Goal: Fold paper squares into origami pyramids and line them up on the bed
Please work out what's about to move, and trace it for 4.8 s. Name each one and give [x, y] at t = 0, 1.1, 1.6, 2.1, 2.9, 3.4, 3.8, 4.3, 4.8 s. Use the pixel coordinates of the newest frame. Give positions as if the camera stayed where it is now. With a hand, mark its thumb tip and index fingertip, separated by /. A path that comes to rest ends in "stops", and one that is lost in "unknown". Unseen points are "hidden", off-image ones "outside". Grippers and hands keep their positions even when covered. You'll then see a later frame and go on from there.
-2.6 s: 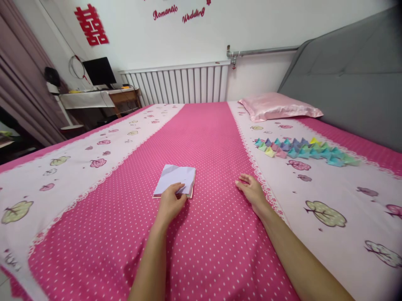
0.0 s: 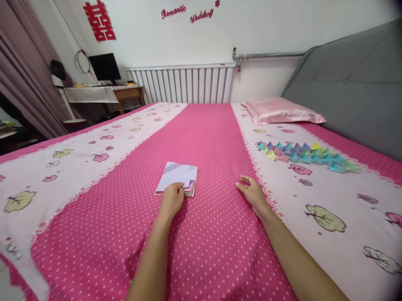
lavender paper square: [177, 176] [227, 201] [238, 201] [238, 202] [237, 201] [234, 201] [232, 201] [237, 201] [241, 205]
left hand: [180, 189]/[188, 190] [248, 218]/[245, 218] [245, 215]/[236, 198] [247, 217]/[233, 197] [234, 209]/[235, 193] [234, 208]/[226, 189] [237, 210]/[219, 187] [219, 207]/[217, 194] [235, 218]/[239, 217]
right hand: [237, 182]/[239, 177] [238, 184]/[240, 179] [246, 192]/[247, 175] [253, 212]/[255, 182] [227, 205]/[226, 189] [229, 201]/[233, 188] [235, 198]/[242, 186] [251, 187]/[253, 174] [259, 196]/[254, 185]

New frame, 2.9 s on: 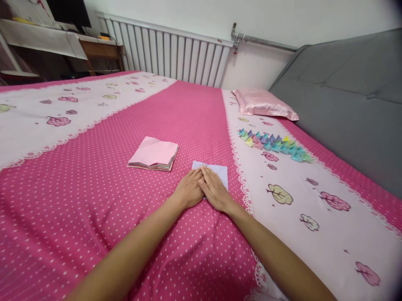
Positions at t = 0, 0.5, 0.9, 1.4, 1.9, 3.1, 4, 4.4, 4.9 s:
left hand: [206, 186]/[210, 172] [206, 185]/[202, 168] [209, 186]/[195, 166] [192, 182]/[192, 171] [205, 192]/[210, 192] [211, 191]/[209, 174] stops
right hand: [200, 181]/[201, 167] [203, 178]/[208, 167] [209, 176]/[217, 166] [224, 168]/[228, 157] [230, 175]/[228, 166] [225, 172]/[235, 158] [203, 182]/[205, 170] unknown

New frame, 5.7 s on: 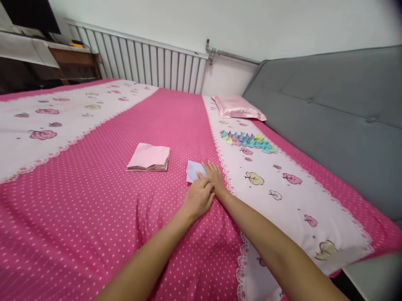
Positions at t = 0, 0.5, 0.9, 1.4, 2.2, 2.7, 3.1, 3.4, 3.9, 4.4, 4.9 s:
left hand: [213, 193]/[215, 188] [256, 245]/[268, 218] [262, 246]/[273, 231] [288, 292]/[309, 266] outside/[306, 278] unknown

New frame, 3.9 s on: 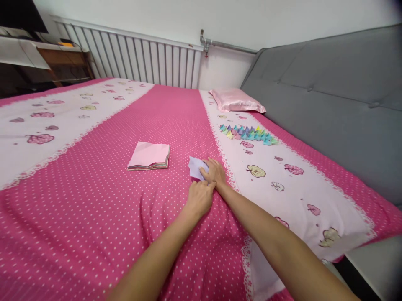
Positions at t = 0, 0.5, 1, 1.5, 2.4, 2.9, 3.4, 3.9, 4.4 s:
lavender paper square: [201, 170] [201, 171] [200, 170] [204, 172] [198, 162] [195, 172] [193, 168] stops
left hand: [209, 190]/[215, 184] [207, 193]/[211, 183] [208, 194]/[213, 189] [195, 172]/[184, 168] [189, 162]/[178, 156] [193, 170]/[192, 171] [191, 169]/[186, 166] [187, 165]/[176, 150] [189, 171]/[186, 161]
right hand: [201, 168]/[204, 160] [202, 168]/[204, 162] [201, 168]/[204, 161] [210, 154]/[209, 155] [206, 164]/[202, 160] [203, 170]/[199, 167] [204, 167]/[205, 149] [204, 165]/[201, 159] [202, 170]/[200, 160]

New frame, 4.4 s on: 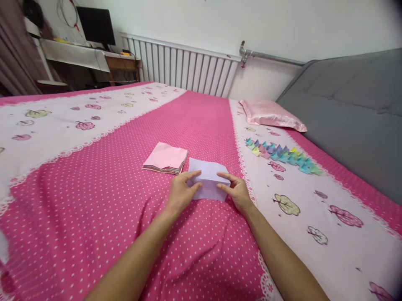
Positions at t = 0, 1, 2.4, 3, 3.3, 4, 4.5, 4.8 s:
lavender paper square: [209, 179] [212, 186] [215, 185] [209, 189] [212, 198] [212, 198] [213, 197] [213, 194]
left hand: [202, 184]/[202, 171] [200, 172]/[202, 180] [218, 187]/[222, 189] [215, 186]/[213, 188] [217, 194]/[211, 201] [213, 189]/[214, 191] [213, 191]/[215, 192] [211, 188]/[213, 189]
right hand: [217, 185]/[217, 173] [230, 174]/[227, 182] [220, 181]/[222, 171] [219, 183]/[220, 183] [215, 188]/[212, 182] [215, 188]/[213, 187] [217, 187]/[217, 187] [223, 181]/[223, 182]

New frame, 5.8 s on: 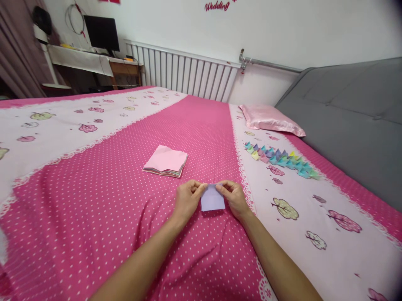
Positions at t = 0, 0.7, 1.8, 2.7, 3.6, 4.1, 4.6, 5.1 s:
lavender paper square: [212, 197] [204, 182] [207, 187] [207, 192] [213, 183] [205, 179] [205, 182] [209, 181]
left hand: [207, 184]/[203, 192] [204, 184]/[204, 181] [215, 191]/[208, 181] [211, 185]/[212, 190] [197, 178]/[196, 180] [213, 188]/[210, 182] [208, 184]/[209, 183] [208, 184]/[205, 181]
right hand: [216, 187]/[217, 188] [217, 188]/[217, 174] [219, 183]/[217, 184] [215, 188]/[215, 182] [222, 180]/[223, 183] [215, 189]/[216, 186] [220, 182]/[216, 179] [223, 180]/[223, 170]

